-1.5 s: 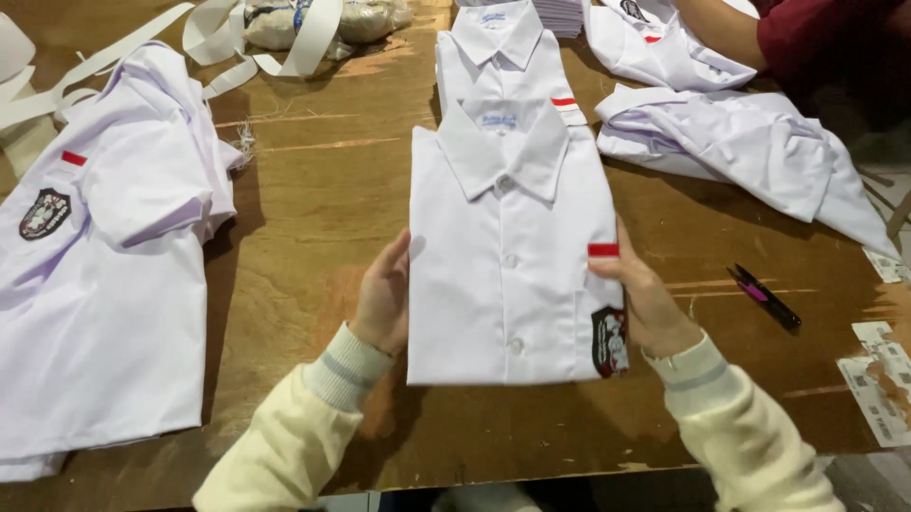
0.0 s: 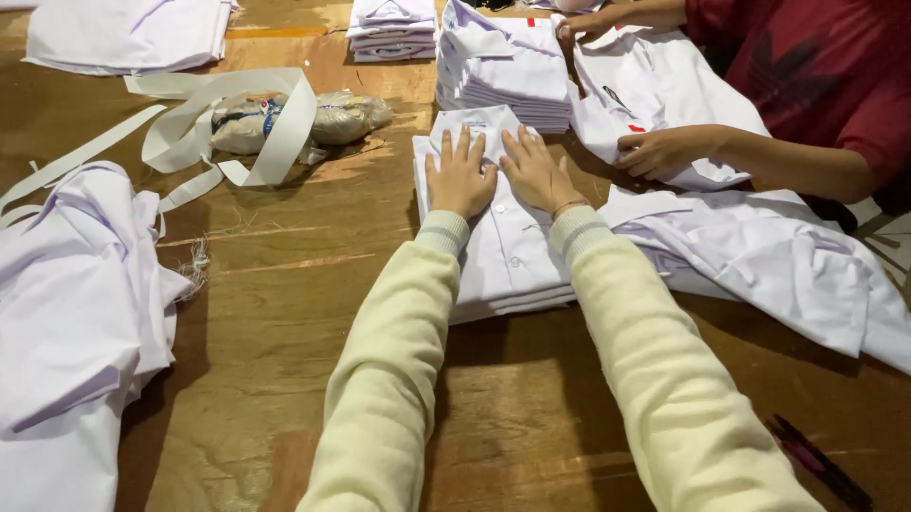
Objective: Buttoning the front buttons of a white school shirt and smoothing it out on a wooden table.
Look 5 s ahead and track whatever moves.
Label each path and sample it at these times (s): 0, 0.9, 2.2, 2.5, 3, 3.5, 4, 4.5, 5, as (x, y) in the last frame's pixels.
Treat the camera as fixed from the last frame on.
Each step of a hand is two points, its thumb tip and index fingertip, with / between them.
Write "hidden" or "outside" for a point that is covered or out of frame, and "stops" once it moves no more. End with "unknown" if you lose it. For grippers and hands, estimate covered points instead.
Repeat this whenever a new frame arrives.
unbuttoned white school shirt: (68, 348) (68, 348) outside outside outside outside outside (68, 500) (197, 427)
left hand: (495, 166)/(484, 137) (430, 167)/(416, 145) outside/(5, 496) (59, 509)/(43, 479) outside outside outside outside (70, 291)/(74, 275)
right hand: (500, 155)/(500, 132) (554, 191)/(564, 165) (96, 374)/(105, 338) (103, 338)/(160, 295) (183, 286)/(182, 273) (89, 281)/(124, 289) (75, 281)/(76, 274) (258, 374)/(248, 334) (293, 355)/(320, 311)

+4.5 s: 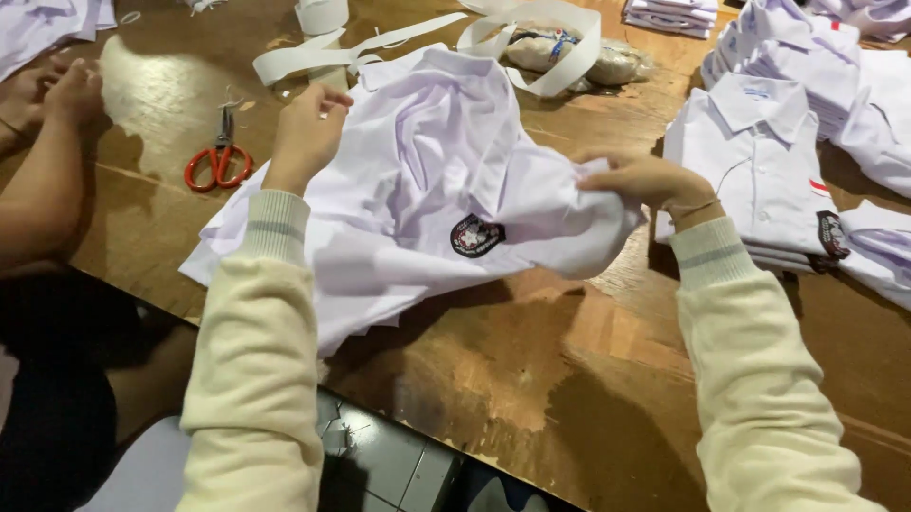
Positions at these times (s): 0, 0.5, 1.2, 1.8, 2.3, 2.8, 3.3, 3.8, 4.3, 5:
unbuttoned white school shirt: (434, 213) (457, 231) (462, 221) (564, 254) (675, 291) (611, 345) (622, 339) (658, 314) (636, 312) (639, 364)
left hand: (335, 109)/(352, 107) (421, 107)/(424, 99) (415, 113)/(421, 102) unknown
right hand: (579, 183)/(562, 164) (564, 199)/(578, 184) (574, 188)/(576, 177) unknown

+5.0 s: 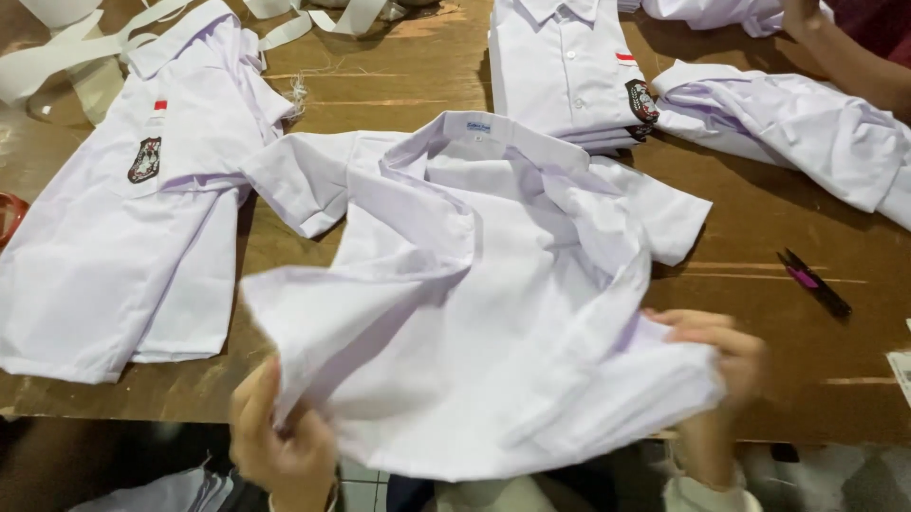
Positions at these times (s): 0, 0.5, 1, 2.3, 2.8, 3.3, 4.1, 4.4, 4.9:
unbuttoned white school shirt: (491, 292) (480, 297) (489, 287) (486, 277) (487, 283) (489, 274) (499, 272) (510, 250) (511, 273)
left hand: (294, 398)/(272, 376) (364, 483)/(368, 428) (388, 401)/(374, 406) (449, 129)/(437, 134) (469, 160)/(476, 144) (421, 155)/(414, 141) (458, 147)/(454, 117) (481, 101)/(463, 78) (448, 187)/(445, 157)
right hand: (695, 354)/(688, 342) (709, 422)/(685, 396) (521, 393)/(532, 386) (492, 165)/(509, 154) (515, 177)/(510, 154) (630, 147)/(635, 154) (549, 144)/(562, 130) (595, 86)/(608, 83) (569, 179)/(571, 152)

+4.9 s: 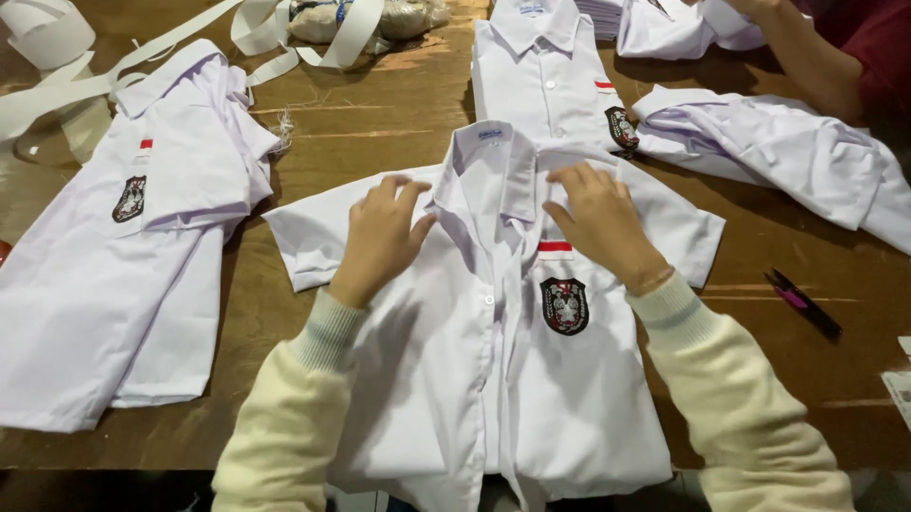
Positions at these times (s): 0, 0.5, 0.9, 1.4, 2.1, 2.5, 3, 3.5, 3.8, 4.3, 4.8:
unbuttoned white school shirt: (495, 306) (494, 314) (495, 335) (500, 328) (504, 324) (510, 319) (510, 318) (507, 313) (510, 306) stops
left hand: (429, 221)/(425, 191) (361, 420)/(318, 405) (358, 455)/(339, 441) (369, 464)/(344, 434) (402, 444)/(394, 420) (510, 472)/(512, 474) (497, 402)/(507, 384) (508, 167)/(501, 170) (504, 167)/(498, 174) (509, 178)/(503, 170) (453, 165)/(469, 155)
right hand: (550, 209)/(552, 183) (499, 437)/(527, 423) (500, 468)/(507, 432) (659, 436)/(673, 455) (670, 432)/(687, 413) (535, 407)/(549, 405) (570, 358)/(565, 344) (650, 200)/(667, 194) (714, 205)/(728, 206) (697, 199)/(728, 196) (537, 186)/(522, 163)

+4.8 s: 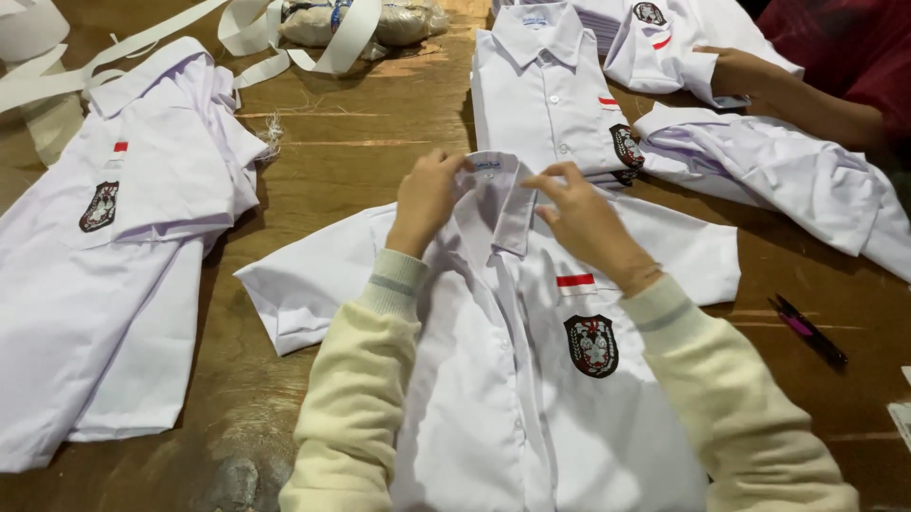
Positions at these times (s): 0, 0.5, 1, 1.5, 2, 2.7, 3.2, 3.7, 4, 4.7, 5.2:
left hand: (452, 183)/(469, 174) (464, 196)/(465, 186) (470, 189)/(465, 174) (464, 222)/(479, 213) (490, 218)/(486, 205) (498, 257)/(482, 265) (485, 276)/(487, 262) (495, 269)/(477, 239) (493, 246)/(475, 231) (476, 239)/(475, 225) (347, 225)/(333, 225)
right hand: (541, 210)/(526, 185) (510, 207)/(507, 196) (509, 202)/(515, 197) (513, 196)/(516, 192) (511, 199)/(517, 190) (566, 356)/(571, 344) outside outside outside (724, 394)/(746, 368) (667, 233)/(674, 224)

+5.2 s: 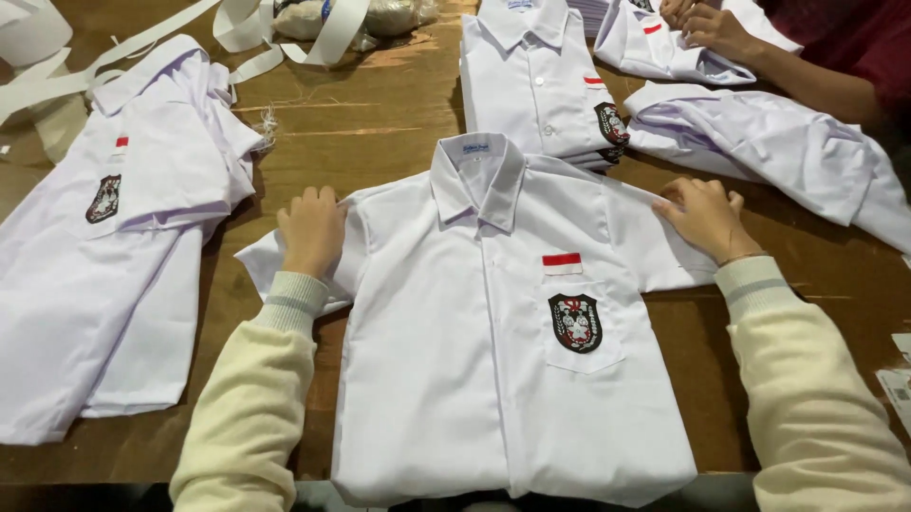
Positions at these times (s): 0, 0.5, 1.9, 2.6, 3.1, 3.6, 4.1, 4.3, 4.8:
unbuttoned white school shirt: (494, 316) (505, 317) (501, 337) (517, 326) (520, 322) (502, 327) stops
left hand: (343, 205)/(329, 205) (351, 196)/(337, 179) (271, 307)/(254, 303) (280, 307)/(215, 300) (263, 308)/(214, 275) (347, 255)/(355, 241) (389, 257)/(382, 233) (451, 251)/(454, 248) (499, 261)/(493, 243)
right hand: (657, 203)/(665, 195) (711, 210)/(721, 199) (531, 372)/(528, 333) (281, 241)/(291, 227) (298, 200)/(303, 173) (562, 244)/(567, 214) (563, 258)/(566, 219) (537, 249)/(529, 210) (521, 220)/(528, 202)

